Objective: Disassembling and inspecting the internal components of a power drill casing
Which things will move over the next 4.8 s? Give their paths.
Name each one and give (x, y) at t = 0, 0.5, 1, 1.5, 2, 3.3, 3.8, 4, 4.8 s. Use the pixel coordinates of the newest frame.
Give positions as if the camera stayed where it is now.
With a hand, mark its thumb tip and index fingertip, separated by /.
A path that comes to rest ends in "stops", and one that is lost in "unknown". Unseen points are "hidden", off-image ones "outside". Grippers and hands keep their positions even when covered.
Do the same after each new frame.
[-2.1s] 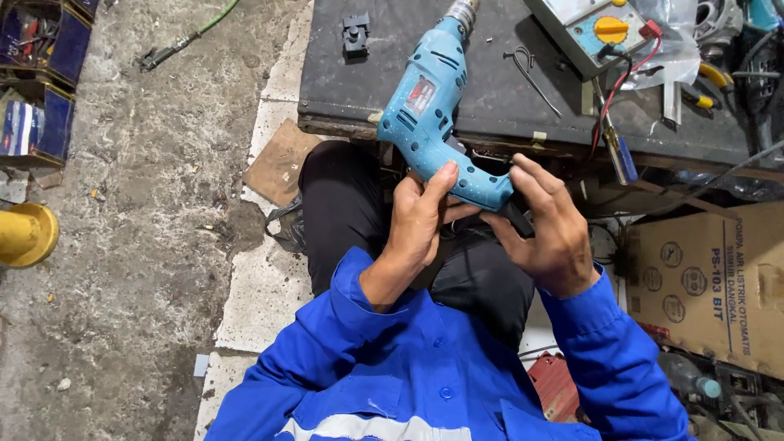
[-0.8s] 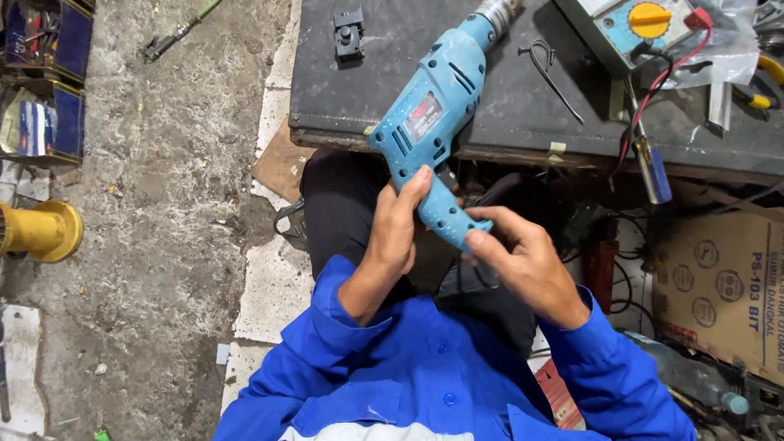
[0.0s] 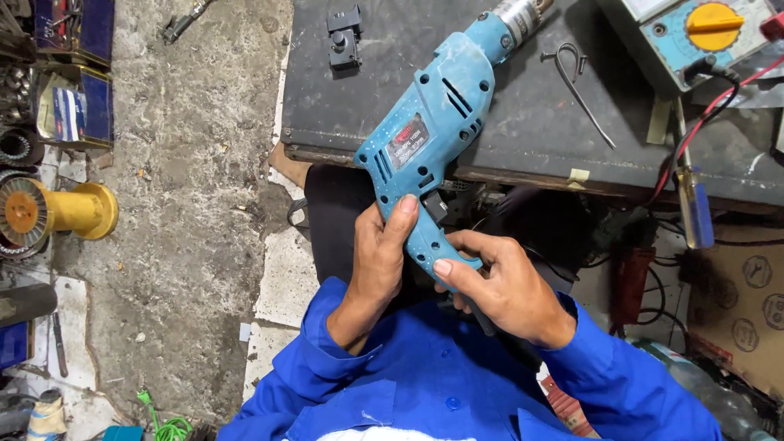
light blue power drill: (414, 147) (417, 142) (393, 120) (391, 123) (375, 135) (380, 137) (364, 131) (361, 132) (378, 134)
left hand: (413, 196)/(411, 231) (412, 171)/(407, 195) (367, 153)/(365, 188) (363, 157)/(377, 177) (312, 153)/(361, 155) (367, 185)/(367, 200) (295, 182)/(364, 163) (330, 184)/(364, 173) (337, 175)/(368, 172)
right hand: (437, 263)/(429, 253) (437, 265)/(435, 236) (382, 270)/(387, 228) (416, 161)/(412, 107) (372, 171)/(355, 105) (365, 167)/(353, 103) (359, 166)/(346, 105) (360, 171)/(346, 105) (358, 58)/(347, 4)

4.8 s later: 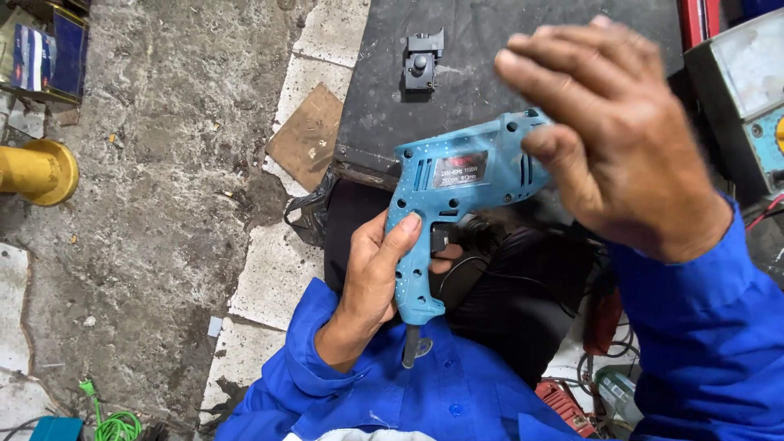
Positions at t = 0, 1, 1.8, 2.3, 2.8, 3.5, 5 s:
light blue power drill: (462, 179) (450, 192) (449, 194) (458, 190) (464, 199) (480, 244) (592, 180)
left hand: (415, 217)/(437, 213) (417, 222)/(436, 217) (417, 244)/(402, 269) (430, 256)/(426, 265) (458, 286)/(450, 257) (424, 207)/(463, 223) (560, 113)/(617, 115)
right hand: (530, 134)/(502, 61) (412, 135)/(411, 71) (426, 121)/(463, 144) (456, 136)/(465, 104) (461, 321)/(456, 312) (513, 365)/(499, 325) (622, 286)/(682, 252)

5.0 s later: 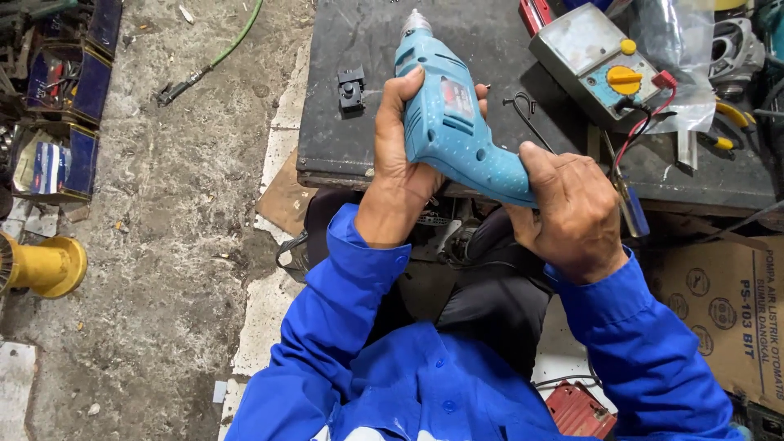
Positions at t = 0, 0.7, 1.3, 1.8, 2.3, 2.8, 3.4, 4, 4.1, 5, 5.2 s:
light blue power drill: (456, 116) (442, 143) (435, 150) (432, 151) (424, 157) (435, 146) (424, 139) (411, 162) (410, 169) (415, 182) (416, 184)
left hand: (415, 73)/(467, 78) (436, 117)/(464, 94) (443, 125)/(443, 103) (427, 145)/(435, 111) (426, 187)/(438, 129) (425, 169)/(423, 97) (384, 150)/(440, 151) (444, 233)/(432, 185) (447, 227)/(434, 186) (452, 221)/(428, 202) (448, 218)/(436, 201)
right hand: (503, 188)/(525, 148) (508, 226)/(517, 175) (489, 229)/(501, 209) (470, 244)/(489, 218) (457, 249)/(478, 222) (460, 224)/(473, 203) (441, 215)/(461, 195) (443, 226)/(457, 207) (448, 230)/(458, 210) (453, 247)/(459, 221) (434, 267)/(462, 186)

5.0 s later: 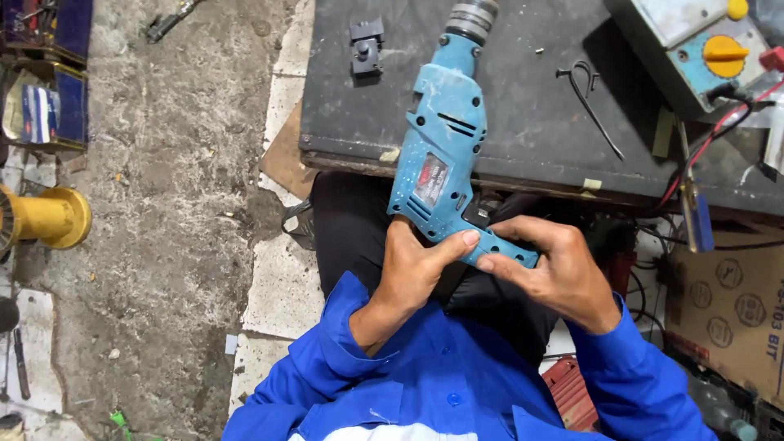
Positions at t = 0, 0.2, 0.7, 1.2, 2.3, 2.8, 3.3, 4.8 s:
light blue power drill: (440, 180) (442, 183) (446, 186) (444, 185) (444, 184) (443, 187) (441, 185) (415, 208)
left hand: (483, 236)/(453, 202) (478, 232)/(464, 206) (478, 233)/(467, 212) (482, 237)/(454, 196) (488, 239)/(449, 200) (478, 239)/(451, 204) (481, 235)/(457, 203) (405, 212)/(463, 165)
right hand: (480, 261)/(488, 229) (455, 278)/(498, 190) (497, 221)/(479, 199) (489, 214)/(477, 202) (462, 236)/(481, 191) (453, 248)/(477, 199) (481, 212)/(470, 203) (452, 254)/(482, 226)

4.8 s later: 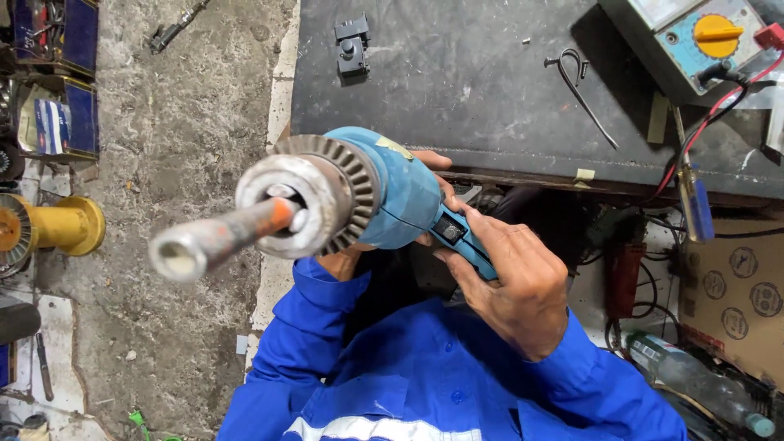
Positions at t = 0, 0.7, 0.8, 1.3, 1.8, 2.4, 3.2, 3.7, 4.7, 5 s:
light blue power drill: (398, 198) (421, 178) (427, 172) (421, 171) (421, 171) (406, 173) (440, 131) (432, 150) (438, 102) (438, 102)
left hand: (385, 202)/(447, 154) (436, 238)/(433, 177) (435, 222)/(432, 175) (348, 165)/(401, 137) (368, 160)/(394, 113) (362, 156)/(402, 109) (372, 148)/(425, 121) (437, 213)/(432, 206) (399, 159)/(395, 192) (362, 61)/outside
right hand: (438, 244)/(465, 214) (449, 233)/(473, 212) (450, 233)/(476, 213) (443, 225)/(464, 216) (442, 230)/(468, 214) (425, 238)/(456, 216) (442, 228)/(459, 201) (459, 251)/(459, 240) (452, 207)/(447, 219) (456, 207)/(459, 225)

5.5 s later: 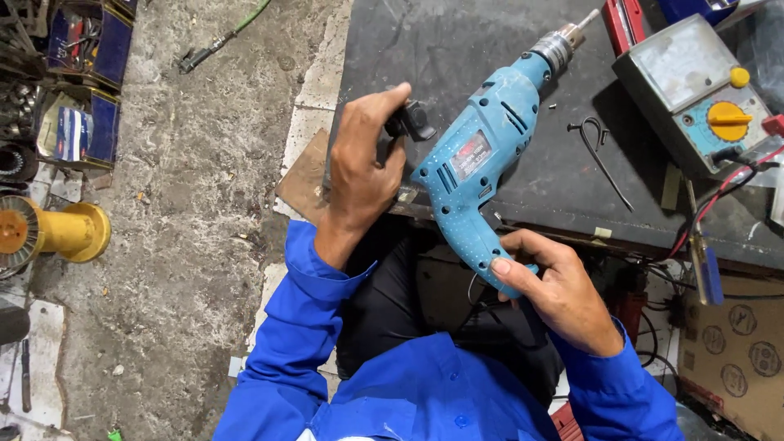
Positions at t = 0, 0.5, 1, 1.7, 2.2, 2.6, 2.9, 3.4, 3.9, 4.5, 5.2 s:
light blue power drill: (478, 160) (478, 163) (476, 162) (482, 168) (481, 167) (483, 167) (485, 170) (487, 169) (488, 169) (487, 172) (483, 175)
grey analog multimeter with yellow dial and leads: (698, 93) (698, 93) (698, 93) (698, 93) (698, 93) (698, 93) (698, 93) (698, 93) (698, 93) (712, 82) outside
left hand: (395, 132)/(403, 89) (398, 133)/(400, 79) (441, 238)/(435, 237) (485, 233)/(477, 240) (492, 232)/(482, 241) (488, 234)/(482, 236) (491, 240)/(491, 235) (495, 240)/(490, 242) (497, 241)/(492, 242) stops
right hand: (494, 260)/(489, 262) (493, 261)/(488, 252) (494, 263)/(491, 251) (505, 208)/(498, 213) (503, 209)/(513, 233) (513, 236)/(506, 213) (489, 264)/(527, 204) (489, 244)/(513, 245) (491, 244)/(509, 238) (648, 164)/(741, 82) outside

